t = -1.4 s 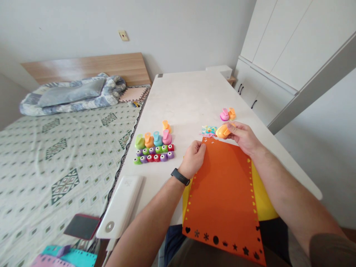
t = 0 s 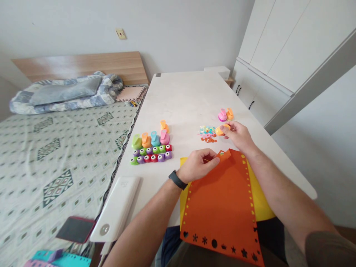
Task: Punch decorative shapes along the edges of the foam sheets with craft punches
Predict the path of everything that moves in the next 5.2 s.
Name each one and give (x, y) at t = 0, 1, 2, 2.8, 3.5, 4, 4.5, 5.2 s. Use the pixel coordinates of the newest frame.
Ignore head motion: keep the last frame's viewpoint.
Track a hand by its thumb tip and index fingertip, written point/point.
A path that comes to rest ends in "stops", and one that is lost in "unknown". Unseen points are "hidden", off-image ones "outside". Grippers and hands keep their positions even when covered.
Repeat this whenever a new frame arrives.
orange craft punch: (221, 131) (227, 128) (226, 129) (214, 142) (213, 137) (231, 123) (233, 119) (236, 115)
left hand: (221, 160)/(218, 163) (221, 161)/(219, 164) (222, 161)/(219, 164) (230, 186)/(220, 186) (228, 183)/(218, 183) (225, 170)/(214, 172) (223, 168)/(214, 170) (222, 168)/(214, 170)
right hand: (222, 127)/(223, 125) (233, 119)/(223, 131) (231, 119)/(223, 131) (218, 132)/(212, 141) (218, 130)/(215, 136) (236, 117)/(235, 119) unknown

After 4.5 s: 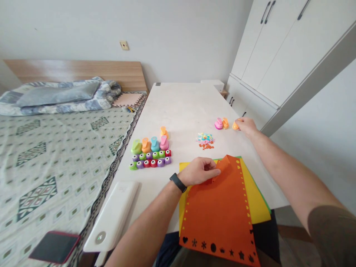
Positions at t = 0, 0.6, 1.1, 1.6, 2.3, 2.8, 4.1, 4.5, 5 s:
orange craft punch: (164, 131) (164, 131) (164, 131) (164, 131) (164, 131) (164, 134) (215, 140) (216, 139) (218, 141)

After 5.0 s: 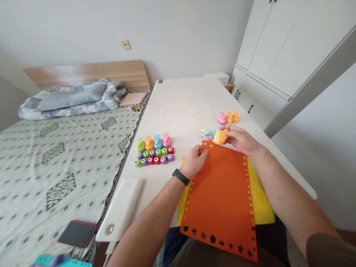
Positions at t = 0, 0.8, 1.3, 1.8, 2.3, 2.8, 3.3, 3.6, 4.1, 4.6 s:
orange craft punch: (220, 137) (220, 137) (220, 139) (217, 143) stops
right hand: (225, 132)/(221, 130) (225, 133)/(221, 131) (225, 134)/(220, 132) (221, 139)/(217, 136) (217, 144)/(213, 142) (219, 144)/(214, 141) stops

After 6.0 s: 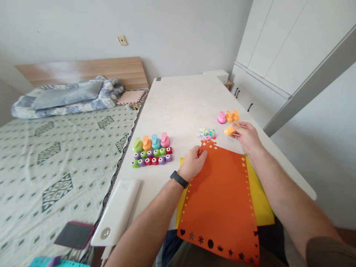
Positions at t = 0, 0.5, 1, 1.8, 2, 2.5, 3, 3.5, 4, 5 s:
orange craft punch: (230, 131) (245, 120) (242, 116) stops
light pink craft punch: (165, 140) (165, 140) (165, 140) (165, 140) (165, 140) (165, 140) (165, 141) (200, 122) (221, 134) (220, 145)
left hand: (207, 151)/(203, 157) (207, 152)/(203, 157) (207, 151)/(203, 157) (206, 151)/(203, 157) (206, 151)/(202, 157) (205, 152)/(201, 157) (206, 154)/(209, 152) (205, 151)/(201, 157) (205, 149)/(201, 155) (206, 149)/(202, 154)
right hand: (233, 124)/(235, 124) (243, 115)/(246, 116) (240, 113)/(240, 113) (240, 112)/(242, 114) (243, 107)/(245, 106) (180, 124)/(183, 120) (162, 137)/(165, 137) (202, 118)/(201, 115) (227, 129)/(221, 131) (223, 141)/(219, 138)

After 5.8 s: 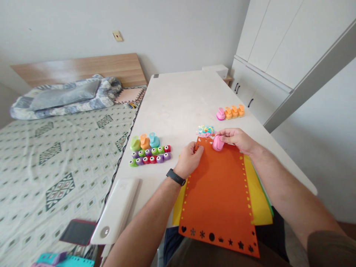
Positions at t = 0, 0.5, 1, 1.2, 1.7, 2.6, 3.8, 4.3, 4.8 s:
light pink craft punch: (218, 143) (218, 142) (227, 128) (228, 127) (229, 125) (223, 124) (223, 121) stops
blue craft punch: (154, 140) (154, 140) (154, 140) (154, 140) (154, 140) (154, 140) (154, 140) (185, 116) (220, 132)
right hand: (219, 139)/(217, 137) (219, 138)/(217, 136) (231, 123)/(229, 126) (232, 121)/(230, 124) (228, 120)/(229, 122) (221, 123)/(225, 121) (147, 143)/(153, 139) (187, 115)/(191, 112) (226, 129)/(220, 128)

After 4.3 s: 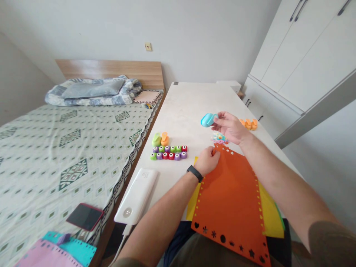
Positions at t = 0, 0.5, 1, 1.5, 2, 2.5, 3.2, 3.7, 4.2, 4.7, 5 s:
orange foam sheet: (232, 198) (231, 195) (231, 191) (230, 190) stops
blue craft punch: (208, 120) (236, 140) (238, 142) (237, 144) (236, 149) (234, 150) (234, 150) stops
right hand: (215, 119)/(217, 118) (244, 137)/(238, 136) (244, 139)/(239, 137) (244, 141)/(238, 138) (242, 146)/(236, 142) (237, 153)/(231, 144) (237, 151)/(231, 145) (239, 147)/(234, 144) stops

